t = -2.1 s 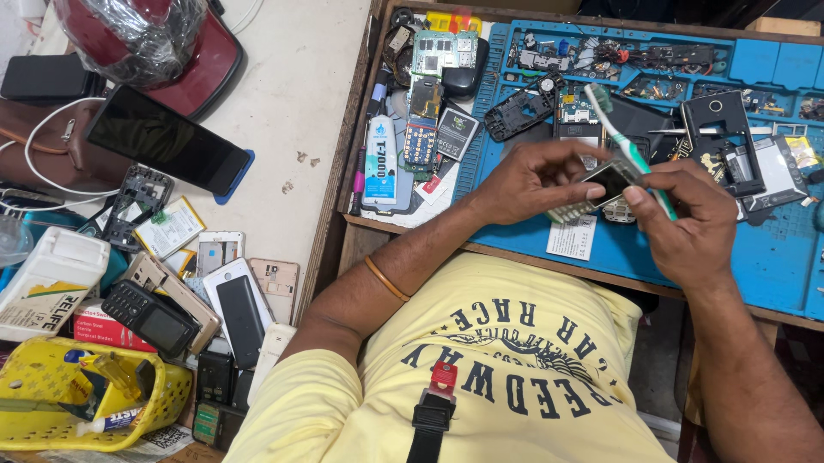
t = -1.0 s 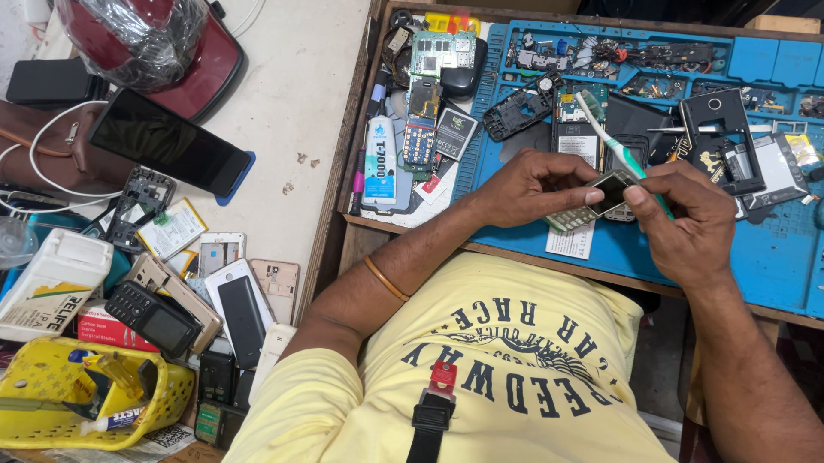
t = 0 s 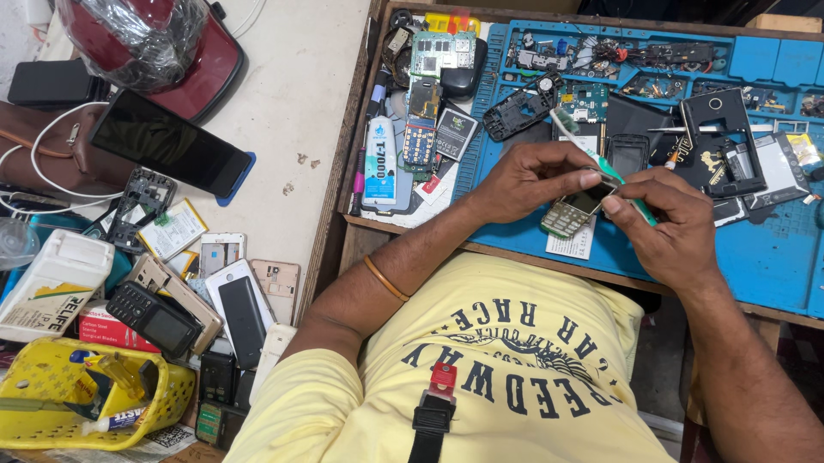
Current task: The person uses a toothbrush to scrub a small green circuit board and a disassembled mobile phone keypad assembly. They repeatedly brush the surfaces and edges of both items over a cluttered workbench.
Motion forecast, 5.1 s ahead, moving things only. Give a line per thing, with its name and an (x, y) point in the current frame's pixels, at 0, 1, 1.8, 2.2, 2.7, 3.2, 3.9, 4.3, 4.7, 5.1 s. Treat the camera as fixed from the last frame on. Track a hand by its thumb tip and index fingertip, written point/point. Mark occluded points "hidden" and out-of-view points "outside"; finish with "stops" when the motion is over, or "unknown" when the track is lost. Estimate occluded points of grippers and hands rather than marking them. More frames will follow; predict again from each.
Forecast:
green and white toothbrush: (603, 165) (621, 185) (630, 179) (629, 189) (637, 203) (638, 206) (637, 199) (634, 198) (629, 192) (628, 181)
green phone circuit board with screen and keypad: (579, 205) (590, 187) (604, 159) (605, 161) (609, 161) (610, 160) (607, 169) stops
left hand: (586, 182)/(598, 176) (583, 168)/(599, 146) (585, 178)/(591, 118) (583, 181)/(592, 118) (583, 187)/(593, 116) (580, 187)/(594, 136) (583, 174)/(597, 161) (582, 169)/(592, 149) (581, 167)/(590, 163) (578, 159)/(589, 154)

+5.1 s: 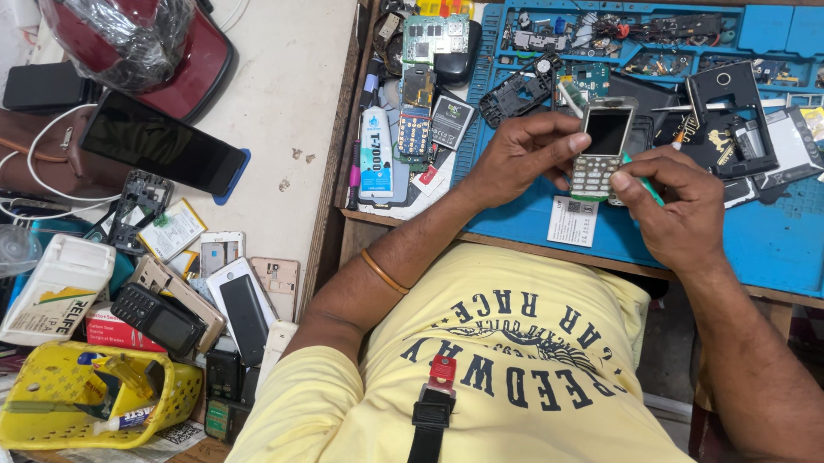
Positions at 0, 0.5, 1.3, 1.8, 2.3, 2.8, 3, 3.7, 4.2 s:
green and white toothbrush: (628, 163) (642, 168) (614, 116) (638, 187) (637, 140) (623, 133) (643, 117) (635, 128) (594, 159)
green phone circuit board with screen and keypad: (601, 150) (604, 169) (611, 169) (605, 156) (610, 147) (585, 128) (547, 89) (545, 81) (562, 107)
left hand: (576, 143)/(588, 137) (584, 159)/(599, 155) (589, 163)/(595, 164) (581, 152)/(589, 147) (587, 160)/(594, 115) (579, 142)/(591, 94) (522, 85)/(557, 64) (517, 81)/(556, 68) (529, 88)/(565, 117)
right hand: (617, 179)/(616, 183) (627, 173)/(627, 170) (635, 171)/(631, 171) (611, 186)/(614, 182) (615, 179)/(628, 172) (600, 186)/(614, 170) (634, 168)/(634, 159) (648, 170)/(651, 134) (606, 184)/(611, 155)

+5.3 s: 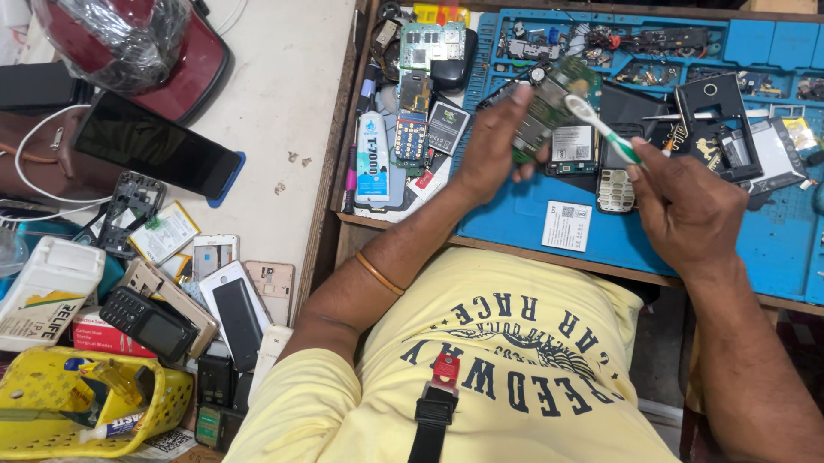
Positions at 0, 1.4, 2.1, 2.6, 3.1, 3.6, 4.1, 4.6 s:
green and white toothbrush: (619, 144) (583, 176) (574, 175) (558, 170) (599, 154) (620, 132) stops
green phone circuit board with screen and keypad: (548, 109) (552, 118) (527, 101) (534, 99) (542, 112) (551, 128) (563, 135) (566, 138)
left hand: (519, 91)/(551, 125) (516, 101)/(562, 114) (498, 94)/(555, 99) (500, 97)/(555, 98) (514, 104)/(545, 129) (520, 113)/(558, 133) (549, 126)/(582, 119) (549, 121)/(577, 136)
right hand: (635, 172)/(640, 144) (605, 197)/(599, 173) (596, 193)/(587, 172) (583, 191)/(579, 167) (616, 176)/(612, 148) (627, 170)/(624, 144) (631, 158)/(632, 133) (636, 156)/(645, 129)

